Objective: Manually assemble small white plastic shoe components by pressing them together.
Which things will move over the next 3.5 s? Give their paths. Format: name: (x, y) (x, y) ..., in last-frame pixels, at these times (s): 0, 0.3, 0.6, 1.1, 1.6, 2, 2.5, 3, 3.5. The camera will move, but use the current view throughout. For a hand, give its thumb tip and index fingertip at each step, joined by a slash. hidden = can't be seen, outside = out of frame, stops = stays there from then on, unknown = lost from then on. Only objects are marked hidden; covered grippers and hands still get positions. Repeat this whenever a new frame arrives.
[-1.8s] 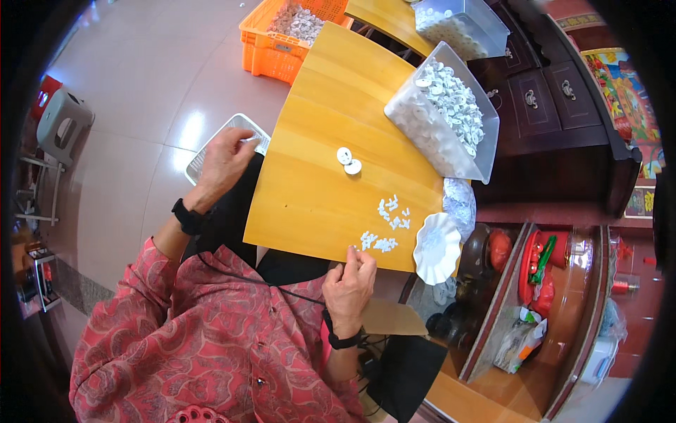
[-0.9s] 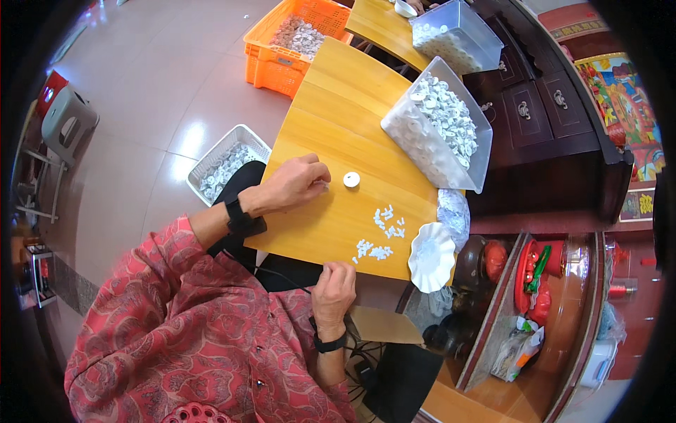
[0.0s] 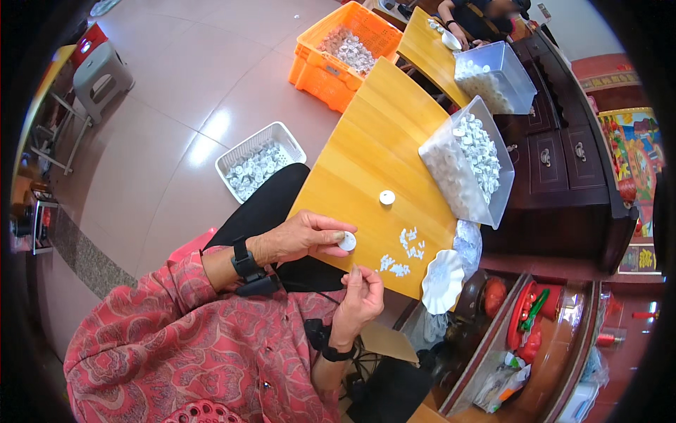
white round plastic disc: (346, 241) (341, 261) (340, 261) (337, 259) (337, 255) (336, 254) (337, 253) (333, 242) (332, 236)
left hand: (339, 232)/(353, 230) (340, 249)/(351, 248) (336, 251)/(349, 251) (330, 251)/(343, 249) (328, 252)/(343, 245) (327, 250)/(342, 245) (329, 251)/(342, 246) (330, 247)/(340, 238) (326, 238)/(337, 231)
right hand: (355, 270)/(357, 268) (350, 265)/(352, 264) (350, 267)/(351, 265) (343, 269)/(345, 269) (344, 267)/(344, 266) (344, 263)/(346, 263) (337, 261)/(342, 261) (335, 252)/(341, 251) (333, 248)/(338, 246)

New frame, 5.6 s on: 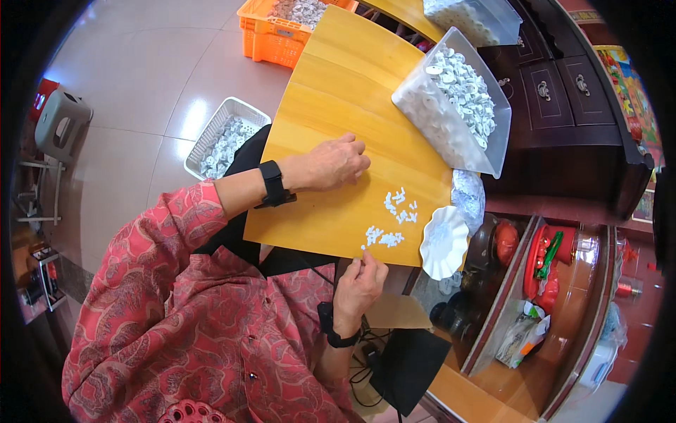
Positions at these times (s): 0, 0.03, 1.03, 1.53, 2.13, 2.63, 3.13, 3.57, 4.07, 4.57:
white round plastic disc: hidden hidden (294, 205) (295, 210) (303, 216) (305, 221) (303, 221) stops
small white plastic pin: (363, 247) (363, 247) (339, 243) (326, 232) (315, 226) hidden hidden hidden hidden hidden
left hand: (352, 179)/(357, 167) (349, 180)/(353, 169) (298, 204)/(307, 200) (294, 204)/(310, 198) (300, 220)/(311, 210) (300, 225)/(311, 211) (301, 231)/(310, 213) stops
right hand: (358, 260)/(367, 251) (358, 260)/(368, 249) (340, 248)/(341, 244) (331, 234)/(333, 227) (319, 232)/(323, 231) (317, 229)/(321, 230) (316, 229)/(318, 231) (313, 230)/(319, 232) stops

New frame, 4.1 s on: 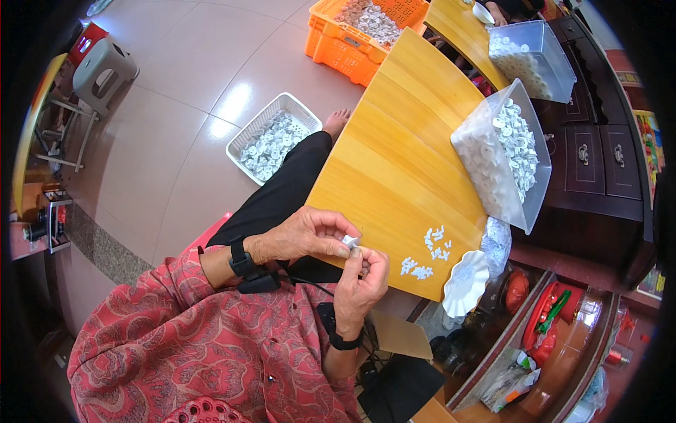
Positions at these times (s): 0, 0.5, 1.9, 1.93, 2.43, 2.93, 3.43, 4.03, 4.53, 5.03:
left hand: (348, 251)/(358, 237) (349, 251)/(359, 236) (283, 133)/(288, 130) (280, 131)/(284, 128) (274, 128)/(276, 128) (317, 164)/(321, 156) (329, 189)/(331, 184) (335, 205)/(338, 197) (349, 209)/(351, 202) (475, 137)/(458, 135)
right hand: (355, 250)/(360, 254) (354, 251)/(357, 254) (397, 250)/(400, 245) (404, 251)/(409, 244) (411, 255)/(419, 239) (397, 256)/(400, 246) (435, 278)/(431, 274) (400, 269)/(404, 262) (397, 251)/(404, 244) (512, 231)/(496, 224)

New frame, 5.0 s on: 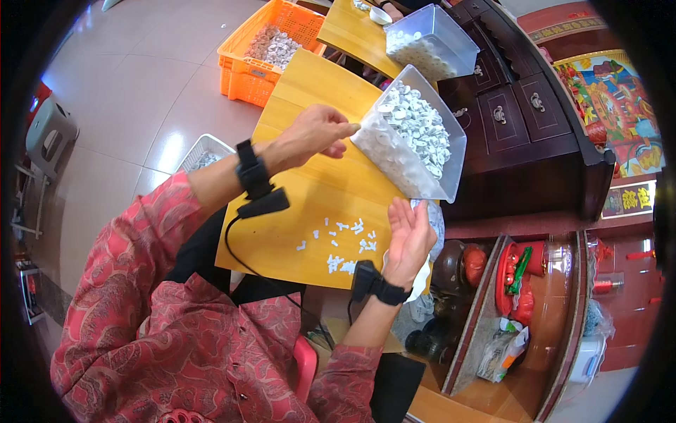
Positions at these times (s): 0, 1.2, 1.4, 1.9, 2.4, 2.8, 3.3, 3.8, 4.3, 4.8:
clear plastic bin of white discs: (411, 133) (412, 128) (401, 119) (393, 113) (404, 108) stops
left hand: (362, 128)/(351, 132) (362, 137)/(371, 128) (367, 117)/(365, 109) (360, 78)/(363, 76) (364, 76)/(374, 63) (364, 75)/(373, 59) (371, 81)/(371, 61) (348, 109)/(341, 96) (348, 108)/(342, 91) (352, 105)/(344, 91)
right hand: (428, 204)/(414, 204) (404, 189)/(405, 188) (399, 186)/(405, 184) (389, 188)/(396, 182) (389, 175)/(394, 169) (385, 168)/(393, 166) (377, 167)/(384, 163) (368, 166)/(383, 161) (372, 166)/(381, 159) (370, 163)/(372, 162)

